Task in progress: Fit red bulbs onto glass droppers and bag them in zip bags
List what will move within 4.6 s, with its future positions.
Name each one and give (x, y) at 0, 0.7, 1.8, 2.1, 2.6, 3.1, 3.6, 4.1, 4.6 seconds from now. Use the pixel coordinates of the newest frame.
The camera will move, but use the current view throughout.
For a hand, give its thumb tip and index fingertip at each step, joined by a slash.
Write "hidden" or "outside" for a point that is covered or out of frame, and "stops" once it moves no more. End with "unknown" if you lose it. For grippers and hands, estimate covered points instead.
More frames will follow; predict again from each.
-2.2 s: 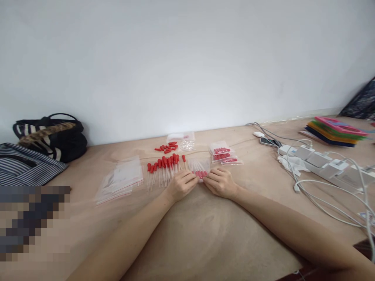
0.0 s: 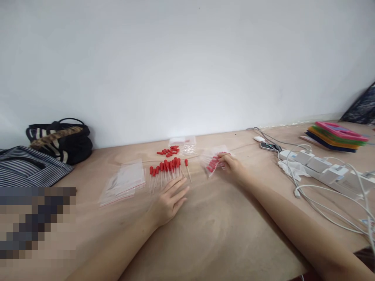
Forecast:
empty clear zip bag: hidden hidden (152, 223) (150, 231) (155, 221) (156, 222) (159, 222) stops
glass dropper with red bulb: (188, 169) (188, 169) (194, 169) (208, 173) (201, 188) (195, 184) (192, 195) (196, 198) (198, 201)
left hand: (185, 197)/(190, 188) (157, 196)/(161, 190) (148, 210)/(142, 224) (168, 252)/(177, 218) (183, 233)/(177, 194) (183, 237)/(178, 196) (186, 234)/(180, 197) (185, 227)/(181, 195) (185, 227)/(182, 195)
right hand: (221, 163)/(219, 164) (225, 166)/(220, 161) (194, 172)/(193, 162) (205, 175)/(211, 158) (201, 186)/(207, 184) (200, 188)/(202, 194) (192, 191)/(193, 198) (202, 198)/(206, 204) (205, 201)/(206, 206)

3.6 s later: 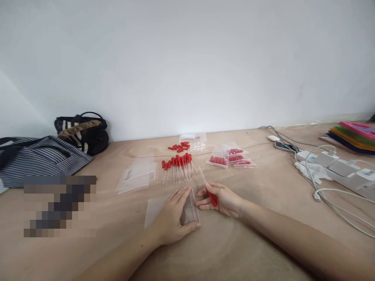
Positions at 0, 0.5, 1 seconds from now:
glass dropper with red bulb: (207, 187) (212, 191) (213, 194)
right hand: (204, 185)/(204, 192) (214, 193)/(217, 198) (216, 196)/(217, 200)

